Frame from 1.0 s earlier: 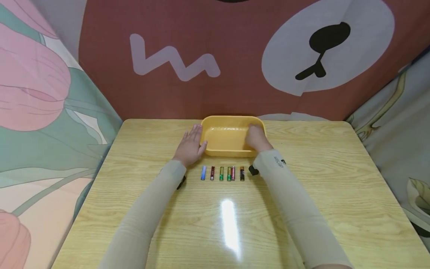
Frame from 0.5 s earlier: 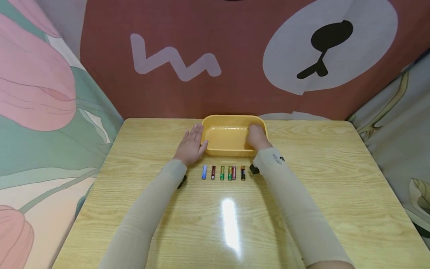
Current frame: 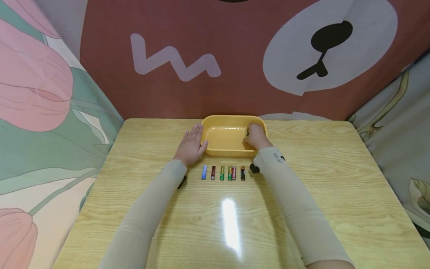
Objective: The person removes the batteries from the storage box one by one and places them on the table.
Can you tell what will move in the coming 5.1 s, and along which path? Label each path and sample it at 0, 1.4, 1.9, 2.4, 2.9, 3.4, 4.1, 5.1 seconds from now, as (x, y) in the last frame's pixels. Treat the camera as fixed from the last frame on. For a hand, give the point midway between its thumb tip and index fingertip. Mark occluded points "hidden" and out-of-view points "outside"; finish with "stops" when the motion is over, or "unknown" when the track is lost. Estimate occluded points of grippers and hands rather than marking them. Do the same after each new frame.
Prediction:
green and black battery: (248, 132) (240, 130) (239, 125) (243, 126) (242, 133) (242, 143) (250, 150) (253, 164)
right hand: (249, 137) (241, 131) (241, 126) (244, 127) (244, 134) (245, 144) (253, 153) (255, 167)

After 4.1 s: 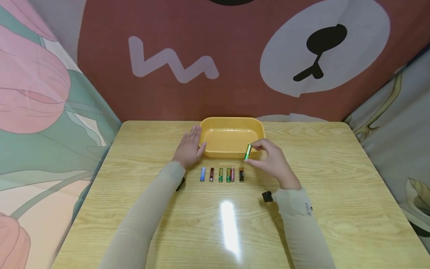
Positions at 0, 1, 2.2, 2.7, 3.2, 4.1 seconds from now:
green and black battery: (248, 152) (251, 166) (249, 173) (248, 173) (248, 174) hidden
right hand: (250, 155) (253, 168) (251, 176) stops

